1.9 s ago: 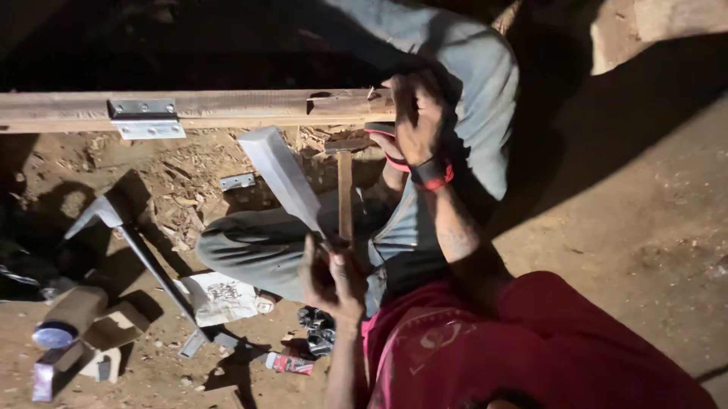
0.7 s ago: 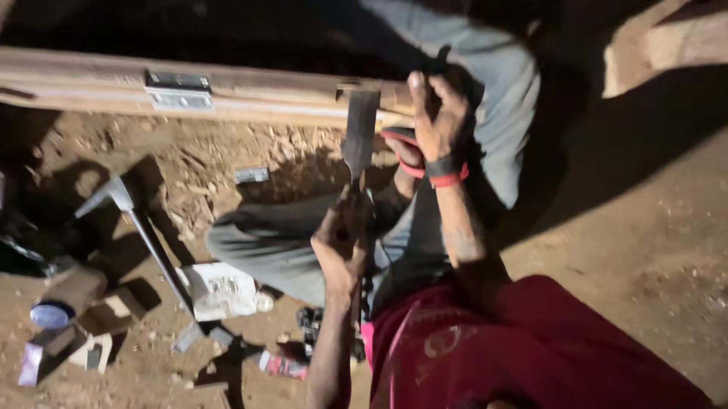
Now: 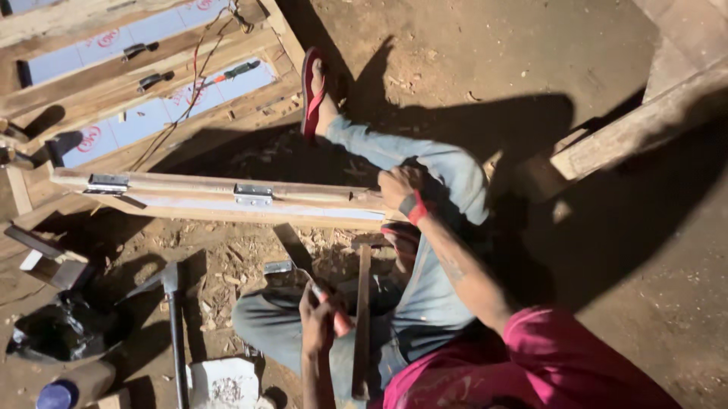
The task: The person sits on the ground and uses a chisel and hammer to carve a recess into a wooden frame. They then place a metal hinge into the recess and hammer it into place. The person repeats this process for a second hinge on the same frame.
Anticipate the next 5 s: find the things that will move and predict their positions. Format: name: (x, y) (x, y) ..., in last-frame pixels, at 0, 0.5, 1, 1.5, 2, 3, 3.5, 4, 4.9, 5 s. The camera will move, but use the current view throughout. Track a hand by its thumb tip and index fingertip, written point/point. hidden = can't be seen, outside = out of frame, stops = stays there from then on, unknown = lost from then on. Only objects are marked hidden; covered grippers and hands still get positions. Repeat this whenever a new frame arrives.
wide chisel with orange handle: (313, 281) (316, 264) (323, 259) stops
metal hinge: (278, 267) (278, 267) (278, 267) hidden hidden (370, 218) (371, 218) (370, 222) (374, 223) (375, 225)
left hand: (334, 299)/(327, 289) (325, 250)/(326, 257) (321, 252)/(302, 254) (281, 262)/(261, 263) (278, 267)/(254, 265) (368, 218)/(371, 226) (368, 212)/(365, 222) (370, 215)/(368, 222) (356, 208)/(359, 223) (360, 210)/(362, 224)
right hand: (365, 196)/(377, 183) (378, 189)/(364, 179) (378, 178)/(380, 167) (381, 166)/(378, 146) (377, 203)/(366, 198) (368, 187)/(362, 181) (376, 206)/(370, 203) (379, 208)/(376, 207) (387, 216)/(373, 209) (384, 214)/(371, 209)

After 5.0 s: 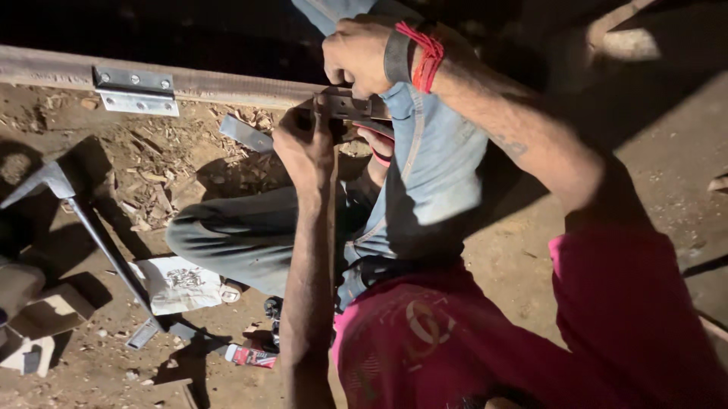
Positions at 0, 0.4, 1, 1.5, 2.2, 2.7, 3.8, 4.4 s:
metal hinge: (345, 106) (339, 102) (357, 186) (368, 191) (373, 202) (360, 186) (345, 152) (347, 109)
left hand: (326, 97)/(327, 113) (318, 105)/(326, 115) (365, 189)/(350, 170) (375, 197)/(361, 185) (385, 210)/(365, 195) (369, 188)/(351, 191) (352, 159)/(345, 152) (324, 105)/(330, 95)
right hand: (359, 91)/(340, 80) (351, 93)/(326, 57) (366, 198)/(366, 175) (379, 205)/(370, 181) (392, 225)/(381, 200) (378, 199)/(373, 176) (365, 152)/(365, 147) (373, 112)/(365, 80)

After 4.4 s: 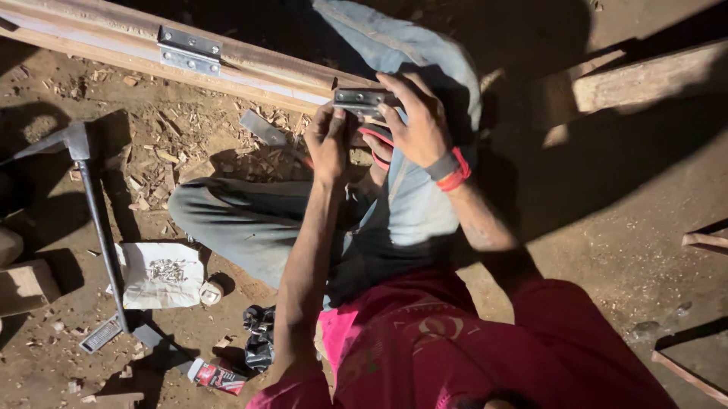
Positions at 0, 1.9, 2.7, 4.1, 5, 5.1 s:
metal hinge: (362, 101) (360, 82) (347, 92) (361, 91) stops
left hand: (338, 109)/(345, 103) (193, 221)/(194, 223) (205, 178)/(194, 156) (333, 119)/(345, 83) (349, 98)/(351, 79) (349, 99)/(350, 79)
right hand: (383, 104)/(381, 72) (385, 89)/(361, 65) (365, 105)/(358, 77) (390, 80)/(387, 63) (369, 79)/(367, 69) (369, 79)/(368, 69)

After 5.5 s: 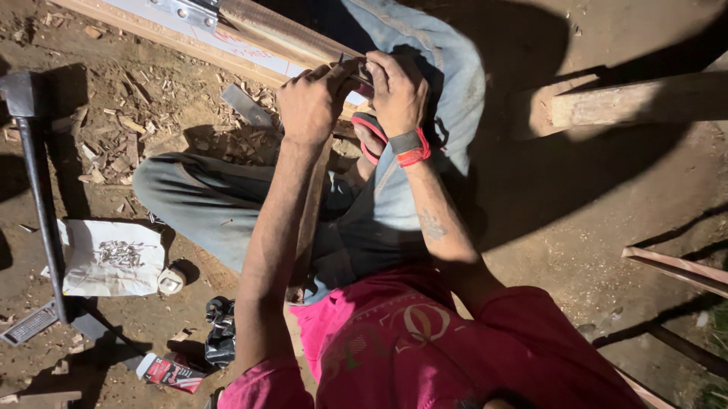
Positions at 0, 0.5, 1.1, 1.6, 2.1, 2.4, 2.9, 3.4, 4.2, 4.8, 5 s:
wooden-handled hammer: (309, 212) (309, 212) (293, 209) (308, 161) (313, 152) (323, 147) (304, 155) (302, 153) (150, 358) (143, 326) (262, 143)
metal hinge: (358, 76) (354, 76) (352, 77) (367, 80) (364, 78) (370, 80) (359, 81) (374, 81) stops
small metal screw: (340, 59) (348, 67) (348, 65) hidden hidden hidden hidden hidden (368, 74) stops
left hand: (351, 83)/(351, 62) (343, 94)/(340, 70) (311, 214)/(283, 164) (327, 184)/(297, 131) (319, 172)/(308, 122) (314, 177)/(324, 131) (308, 175)/(309, 124) (307, 175)/(305, 118) (267, 223)/(235, 180) (265, 194)/(248, 174) (276, 172)/(269, 149)
right hand: (371, 63)/(372, 53) (367, 72)/(365, 61) (357, 70)/(366, 30) (362, 75)/(375, 28) (362, 74)/(384, 23) (357, 74)/(384, 26) (351, 82)/(372, 32) (369, 93)/(372, 87) (363, 91)/(369, 85) (366, 83)/(371, 76) (362, 92)/(364, 84)

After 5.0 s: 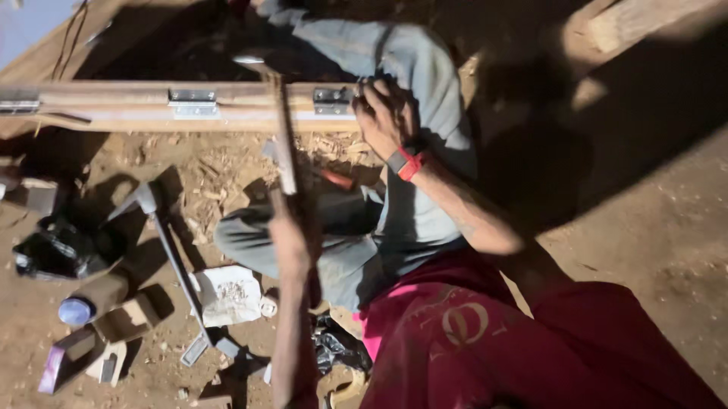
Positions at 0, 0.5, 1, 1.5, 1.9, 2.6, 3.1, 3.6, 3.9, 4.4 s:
wooden-handled hammer: (290, 182) (310, 187) (320, 191) (320, 191) (238, 337) (324, 193) (322, 198) (309, 197) (334, 192) (335, 249)
left hand: (306, 202)/(296, 185) (323, 202)/(309, 196) (329, 204)/(315, 196) (316, 206)/(305, 194) (313, 226)/(302, 214) (337, 213)/(316, 197) (342, 228)/(326, 204) (329, 220)/(301, 199) (338, 209)/(323, 190) (359, 240)/(347, 237)
right hand: (358, 107)/(356, 100) (360, 105)/(362, 95) (364, 111)/(362, 102) (364, 115)/(362, 107) (363, 115)/(359, 107) (367, 121)/(362, 103) (370, 110)/(365, 92) (367, 107)/(368, 106) (366, 112)/(366, 108) (347, 134)/(339, 125)

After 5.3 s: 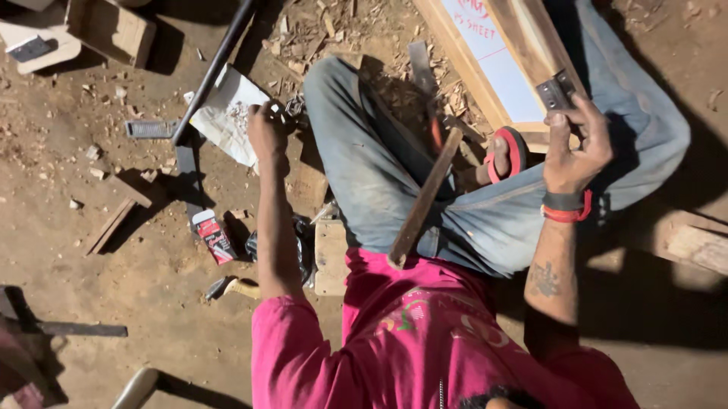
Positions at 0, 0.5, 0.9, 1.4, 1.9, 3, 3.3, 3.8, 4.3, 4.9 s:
wooden-handled hammer: (425, 195) (425, 195) (425, 195) (410, 201) (405, 196) (481, 150) (485, 141) (524, 137) (483, 131) (300, 197)
small metal screw: hidden hidden (452, 125) (551, 82) (543, 79) hidden hidden hidden hidden (558, 87)
left hand: (273, 110)/(273, 99) (288, 95)/(284, 91) (454, 139)/(452, 132) (432, 196)/(429, 161) (424, 187)/(423, 157) (460, 175)/(481, 124) (465, 157)/(502, 115) (471, 165)/(532, 123) (455, 170)/(467, 107) (417, 162)/(429, 117)
right hand: (558, 116)/(576, 97) (568, 134)/(575, 123) (451, 153)/(457, 129) (553, 90)/(557, 79) (545, 87)/(550, 77) (541, 88)/(547, 82) (539, 85)/(583, 70) (534, 86)/(588, 67) (533, 106)/(556, 87) (552, 116)/(561, 111)

